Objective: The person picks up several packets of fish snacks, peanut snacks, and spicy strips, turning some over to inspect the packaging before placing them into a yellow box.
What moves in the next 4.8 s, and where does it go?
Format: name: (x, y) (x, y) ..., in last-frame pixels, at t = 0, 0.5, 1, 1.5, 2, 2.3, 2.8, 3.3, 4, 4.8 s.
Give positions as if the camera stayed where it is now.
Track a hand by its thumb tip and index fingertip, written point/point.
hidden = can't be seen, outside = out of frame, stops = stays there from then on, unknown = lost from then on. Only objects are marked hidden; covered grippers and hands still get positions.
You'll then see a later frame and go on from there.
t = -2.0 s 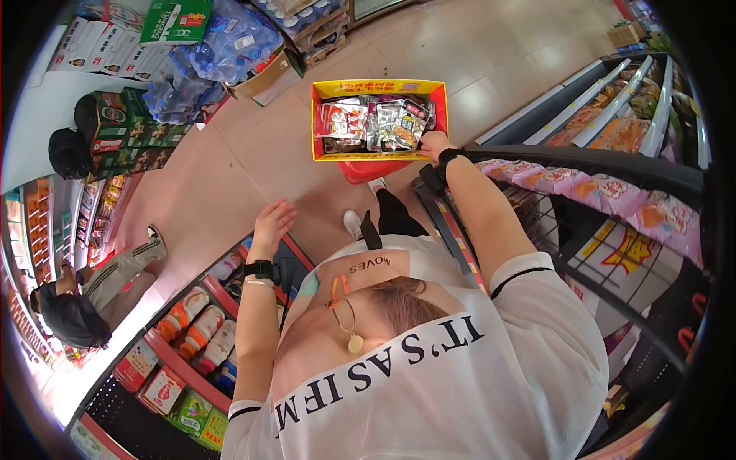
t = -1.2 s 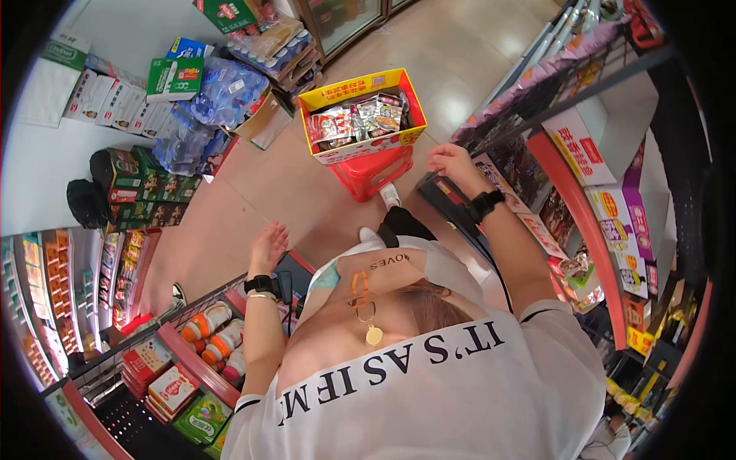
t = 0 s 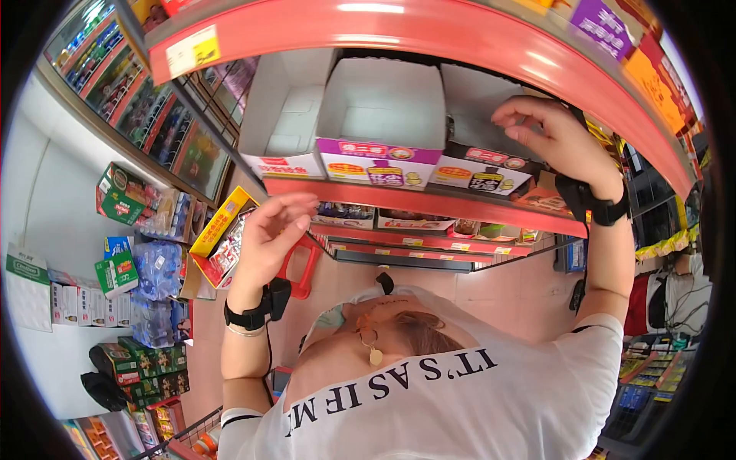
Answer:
silver and black peanut snack packets: hidden (472, 116) (473, 132) (461, 138) (484, 111) (483, 80) (438, 242) (310, 253) (252, 283) (231, 281)
left hand: (306, 220)/(309, 196) (465, 185)/(482, 141) (464, 194)/(481, 161) (455, 194)/(477, 166) (459, 191)/(482, 146) (460, 179)/(462, 125) (406, 217)/(403, 169) (332, 291)/(310, 259) (253, 305)/(250, 291) (222, 310)/(217, 294)
right hand: (514, 131)/(504, 120) (506, 117)/(491, 108) (491, 111)/(467, 116) (477, 120)/(465, 121) (499, 91)/(500, 100) (540, 91)/(529, 78) (475, 248)/(456, 242) (341, 263)/(320, 231) (281, 239)/(274, 233) (231, 265)/(209, 265)

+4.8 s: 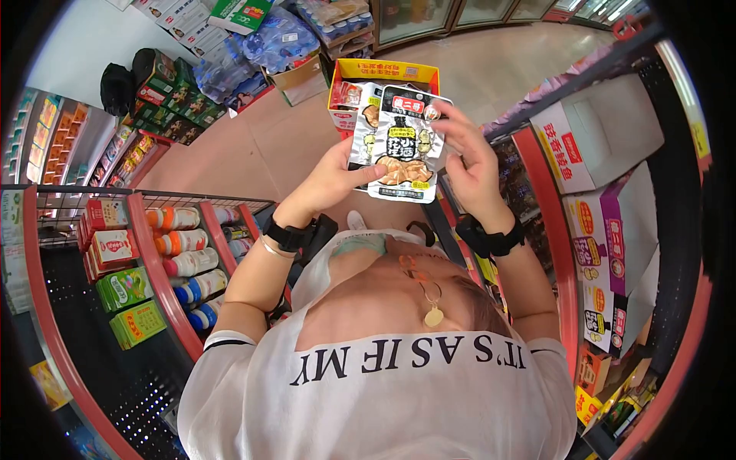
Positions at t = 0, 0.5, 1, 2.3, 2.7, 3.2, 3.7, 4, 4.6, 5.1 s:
silver and black peanut snack packets: (399, 144) (359, 146) (358, 132) (409, 96) (409, 96) (409, 96) (409, 96) (409, 96) hidden hidden
left hand: (386, 169)/(390, 144) (328, 144)/(342, 129) (329, 109)/(332, 108) (309, 115)/(311, 117) (291, 134)/(295, 133) (324, 144)/(327, 143) (389, 165)/(392, 164) (426, 192)/(429, 188) (541, 295)/(545, 284) (585, 383)/(595, 369)
right hand: (449, 151)/(437, 126) (366, 118)/(363, 109) (372, 110)/(371, 107) (419, 108)/(429, 109) (423, 125)/(433, 109) (464, 202)/(480, 186) (513, 252)/(534, 237) (555, 305)/(578, 290) (616, 393)/(630, 380) (632, 343)/(642, 327)

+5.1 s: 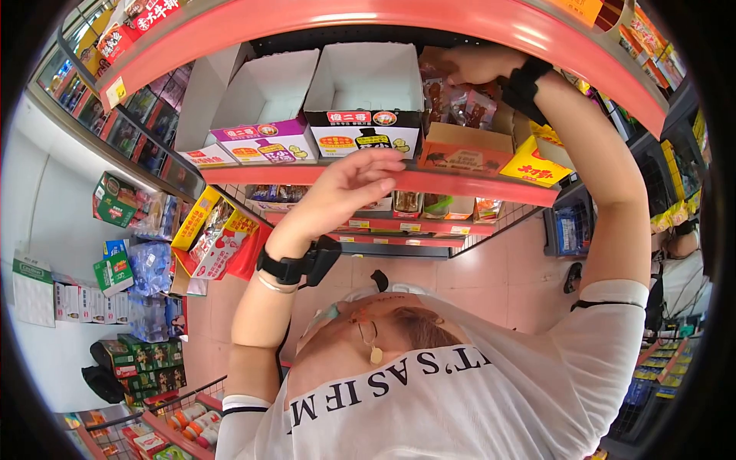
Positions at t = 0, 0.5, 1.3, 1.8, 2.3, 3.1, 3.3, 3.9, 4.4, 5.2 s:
clear packets of red spicy strips: (451, 101) (448, 98) (424, 169) (399, 173) (399, 173) (406, 174) (406, 174) (388, 193) (355, 203) (345, 208)
left hand: (390, 183)/(399, 158) (420, 185)/(426, 159) (424, 157)/(446, 150) (407, 170)/(421, 159) (407, 168)/(421, 158) (410, 163)/(428, 160) (389, 145)/(428, 158) (403, 202)/(408, 196) (370, 218)/(374, 206) (360, 219)/(362, 207)
right hand: (454, 82)/(447, 64) (437, 88)/(443, 79) (429, 89)/(418, 85) (486, 110)/(470, 90) (468, 111)/(454, 94) (491, 54)/(470, 35) (514, 34)/(484, 18) (437, 61)/(446, 62) (435, 64)/(436, 66) (468, 93)/(473, 88)

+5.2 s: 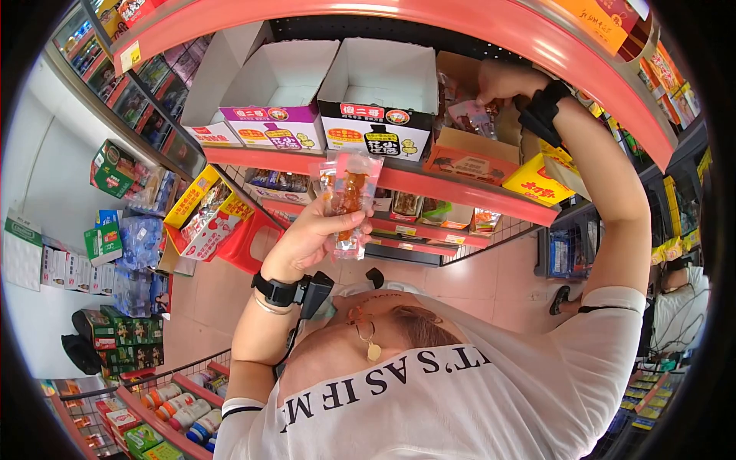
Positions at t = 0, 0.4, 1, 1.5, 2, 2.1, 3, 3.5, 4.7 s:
clear packets of red spicy strips: (348, 201) (338, 204) (289, 207) (222, 225) (169, 273) (167, 284) (159, 241) (182, 221) (192, 228)
left hand: (362, 214)/(365, 202) (348, 215)/(352, 205) (305, 209)/(311, 199) (220, 214)/(237, 210) (166, 277)/(172, 256) (161, 285)/(167, 269) (156, 241)/(160, 240) (178, 218)/(183, 218) (154, 226)/(160, 225)
right hand: (482, 104)/(488, 99) (467, 120)/(481, 109) (488, 75)/(487, 60) (391, 181)/(385, 158) (168, 256)/(169, 245) (166, 267)/(168, 255) (163, 242)/(164, 245) (191, 221)/(192, 217) (208, 214)/(212, 211)

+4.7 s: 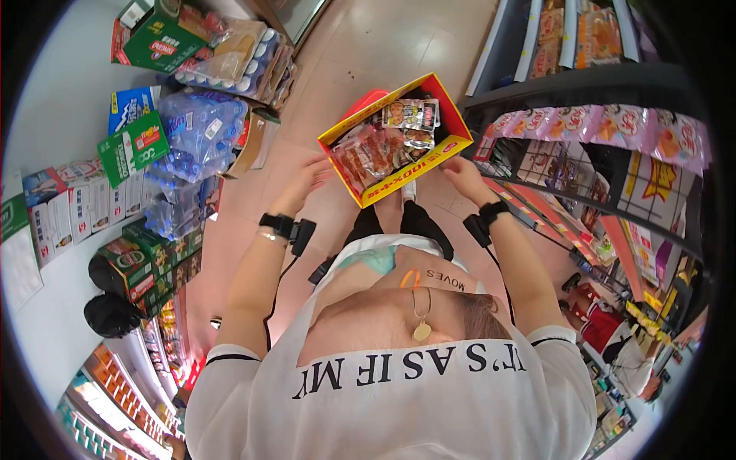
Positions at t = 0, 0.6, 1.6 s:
left hand: (324, 161)/(328, 156) (336, 194)/(335, 185) (417, 296)/(410, 284)
right hand: (446, 169)/(447, 163) (500, 227)/(501, 226) (522, 252)/(524, 250)

